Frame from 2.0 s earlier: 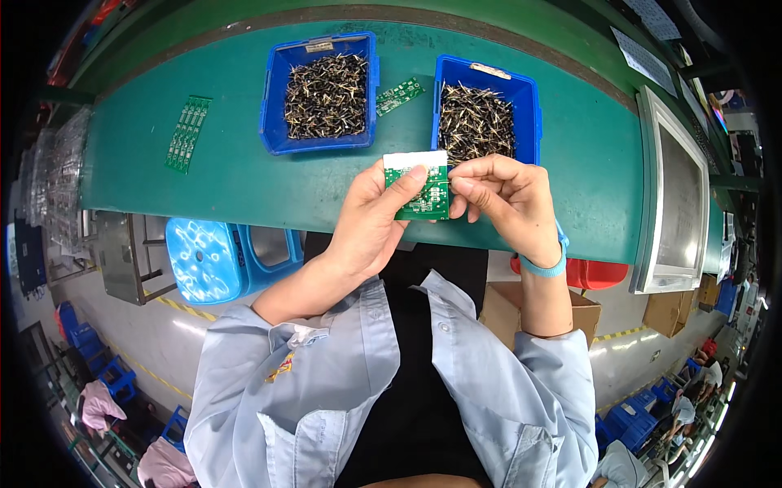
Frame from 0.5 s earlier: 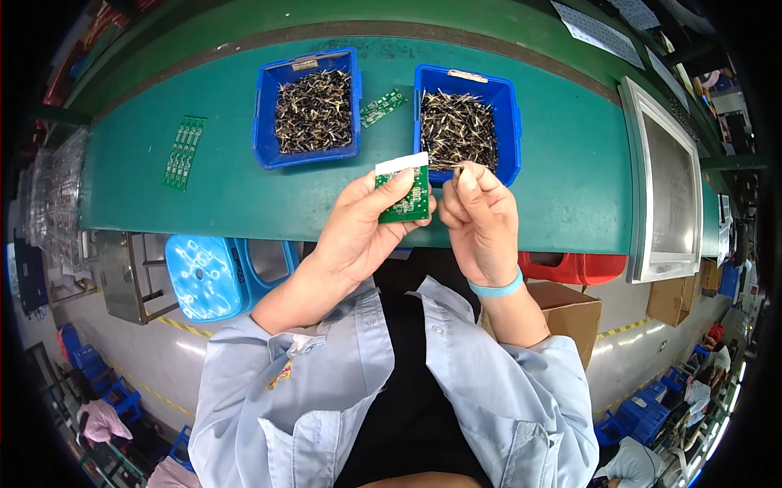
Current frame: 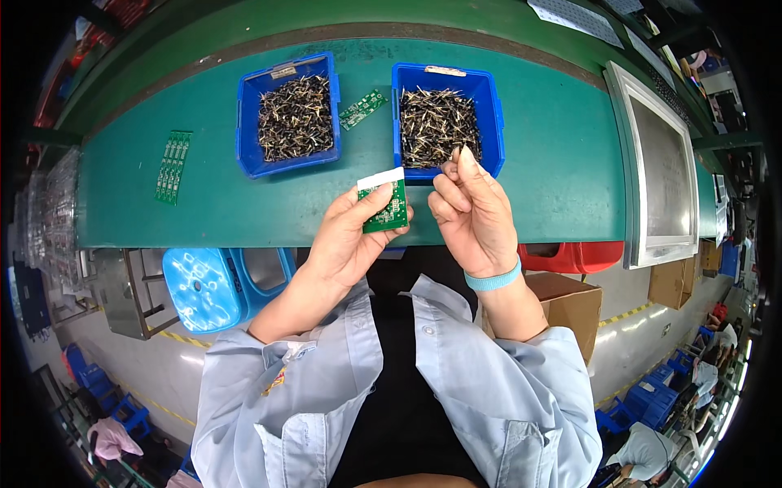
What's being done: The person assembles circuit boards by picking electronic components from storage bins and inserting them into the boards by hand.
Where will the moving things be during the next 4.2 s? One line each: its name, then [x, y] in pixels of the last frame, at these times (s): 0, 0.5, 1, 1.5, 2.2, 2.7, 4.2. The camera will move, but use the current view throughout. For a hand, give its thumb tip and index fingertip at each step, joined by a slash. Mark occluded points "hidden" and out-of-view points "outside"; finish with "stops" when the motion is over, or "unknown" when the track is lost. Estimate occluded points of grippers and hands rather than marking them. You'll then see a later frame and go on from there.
stack of green circuit boards with white edge: [381, 193] [379, 197] [376, 201] [386, 210] [381, 189] [384, 181] hidden
right hand: [469, 157]/[457, 154] [471, 155]/[463, 148] [467, 152]/[462, 157] [382, 104]/[379, 101] [446, 129]/[442, 123] [443, 131]/[449, 128] [452, 126]/[447, 126]

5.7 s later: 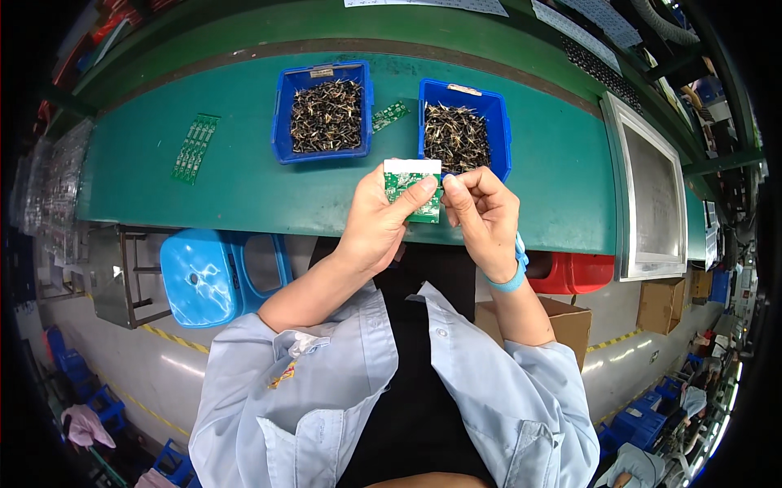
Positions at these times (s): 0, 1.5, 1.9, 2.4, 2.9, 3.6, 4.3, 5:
stack of green circuit boards with white edge: [413, 190] [402, 176] [393, 186] [397, 188] [394, 184] [399, 178] [414, 158] [406, 157]
small black component with metal leads: [442, 181] [425, 169] [410, 144] hidden hidden hidden hidden hidden
small black component with metal leads: hidden hidden hidden hidden hidden [452, 117] [445, 140] [439, 147]
left hand: [429, 187]/[427, 172] [408, 166]/[414, 164] [393, 173]/[405, 172] [396, 174]/[406, 172] [395, 172]/[403, 167] [400, 165]/[410, 159] [416, 144]/[424, 142] [426, 152]/[419, 140]
right hand: [448, 187]/[449, 193] [424, 180]/[424, 176] [416, 147]/[410, 146] [445, 149]/[443, 140] [447, 143]/[453, 142] [464, 120]/[460, 125] [453, 145]/[451, 139] [446, 154]/[446, 150]

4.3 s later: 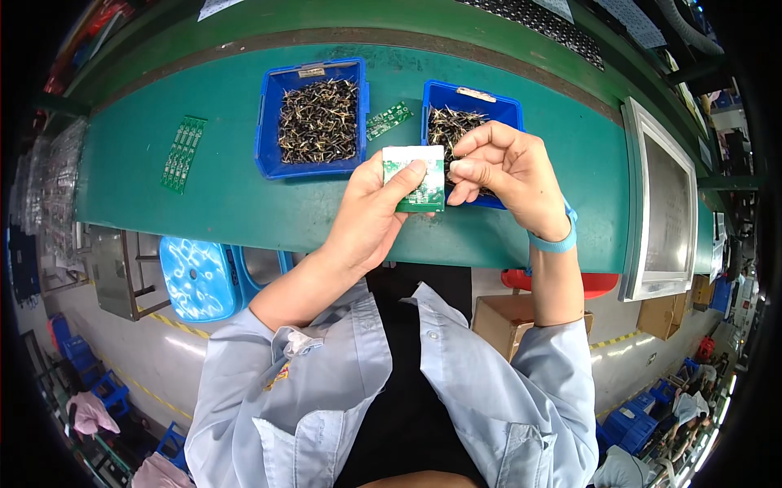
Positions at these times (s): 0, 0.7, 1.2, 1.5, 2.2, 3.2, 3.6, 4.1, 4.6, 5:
stack of green circuit boards with white edge: [414, 178] [405, 179] [407, 176] [408, 177] [408, 183] [414, 186] [406, 180] [390, 192] [395, 186] [404, 174]
small black component with metal leads: [451, 160] [443, 169] [443, 177] [441, 179] [440, 189] [439, 191] [463, 157] hidden hidden hidden
left hand: [418, 163]/[427, 158] [428, 174]/[421, 158] [424, 174]/[419, 153] [427, 173]/[420, 150] [430, 186]/[423, 162] [424, 181]/[439, 171] [405, 167]/[422, 161] [392, 182]/[405, 175] [399, 175]/[407, 164] [410, 165]/[417, 156]
right hand: [460, 167]/[459, 158] [451, 178]/[451, 173] [454, 185]/[451, 179] [452, 187]/[449, 180] [450, 195]/[449, 190] [442, 195]/[442, 189] [468, 172]/[459, 170] [437, 140]/[436, 135] [463, 151]/[461, 144] [466, 146]/[464, 138]

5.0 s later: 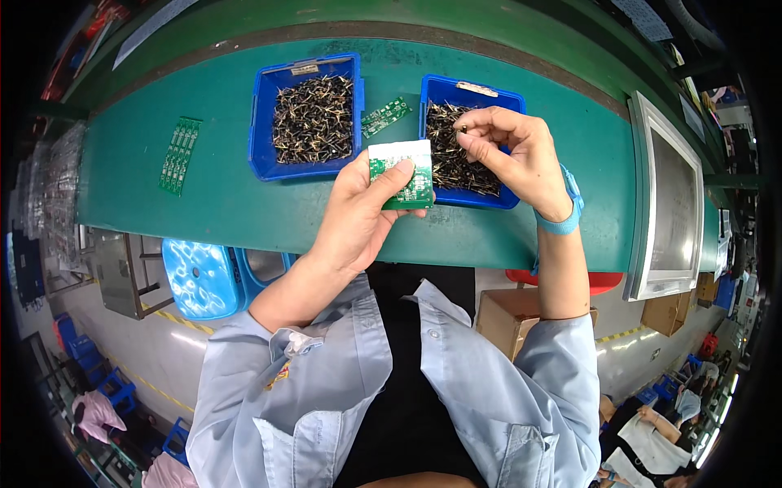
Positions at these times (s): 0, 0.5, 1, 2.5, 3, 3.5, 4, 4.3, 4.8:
stack of green circuit boards with white edge: [401, 174] hidden hidden [407, 183] [407, 184] [378, 203] [215, 171] [235, 158] [231, 163]
small black component with metal leads: hidden hidden [453, 120] [438, 186] [434, 184] [432, 156] hidden hidden hidden
right hand: [466, 144]/[463, 136] [472, 142]/[468, 129] [472, 133]/[472, 132] [445, 191]/[443, 186] [439, 186]/[434, 182] [444, 163]/[436, 162] [358, 102]/[370, 84] [358, 106]/[380, 103] [357, 108]/[372, 95]

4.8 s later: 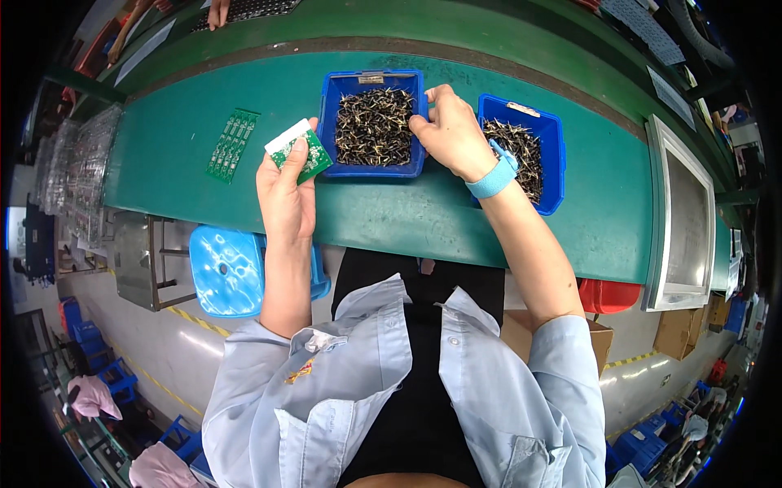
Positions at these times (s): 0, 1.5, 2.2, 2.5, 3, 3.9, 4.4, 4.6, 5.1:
stack of green circuit boards with white edge: [298, 152] [467, 161] [469, 160] [459, 157] [439, 142] [472, 155] [491, 162] [498, 162] [511, 165]
blue bin of components: [373, 124] [525, 151] [528, 148] [528, 148] [507, 153] stops
blue bin of components: [518, 155] [518, 155] [588, 169] [581, 174] [592, 165] stops
left hand: [298, 144]/[299, 127] [468, 164]/[470, 144] [475, 159]/[475, 149] [467, 154]/[468, 145] [449, 138]/[442, 121] unknown
right hand: [420, 118]/[432, 108] [561, 177]/[567, 154] [609, 182]/[620, 174] [607, 191]/[617, 182] [510, 178]/[509, 167] [520, 164]/[516, 155] [535, 158]/[528, 151] [544, 159]/[539, 151] [540, 172]/[542, 161]

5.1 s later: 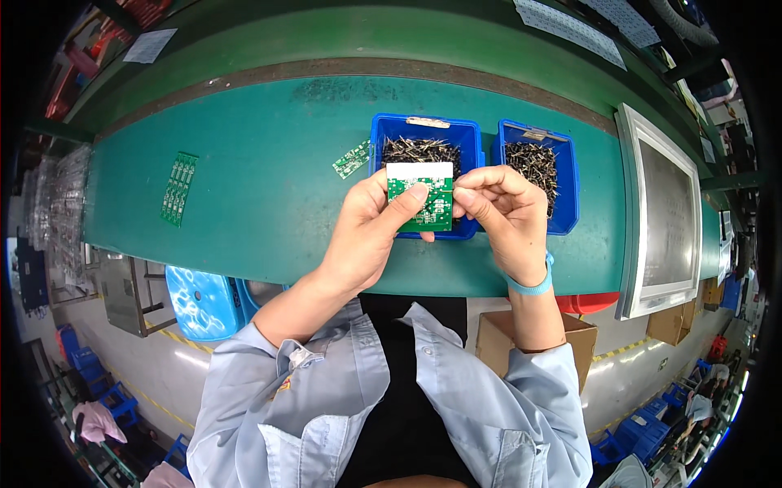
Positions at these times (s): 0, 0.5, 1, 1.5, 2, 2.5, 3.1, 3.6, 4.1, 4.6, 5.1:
stack of green circuit boards with white edge: [420, 196] [410, 203] [412, 205] [419, 215] [413, 201] [419, 204] [436, 215] [392, 204] [401, 203] [399, 202] [405, 197]
small black component with metal leads: [453, 187] [443, 198] [444, 204] [449, 215] [462, 190] [490, 175] hidden hidden hidden hidden hidden
small black component with metal leads: hidden hidden hidden hidden hidden hidden hidden hidden [449, 179] [448, 188] [439, 193]
left hand: [423, 192]/[436, 177] [432, 202]/[431, 186] [437, 202]/[434, 187] [440, 214]/[442, 200] [422, 188]/[432, 179] [427, 193]/[432, 179] [431, 205]/[429, 189] [404, 198]/[414, 184] [413, 198]/[412, 180] [415, 196]/[413, 180] [427, 197]/[427, 181]
right hand: [459, 198]/[461, 185] [454, 206]/[457, 202] [450, 210]/[451, 207] [448, 219]/[451, 214] [473, 199]/[469, 194] [505, 185]/[496, 180] [459, 201]/[455, 194] [439, 195]/[441, 188] [463, 177]/[457, 178] [459, 184]/[456, 176] [444, 190]/[443, 188]

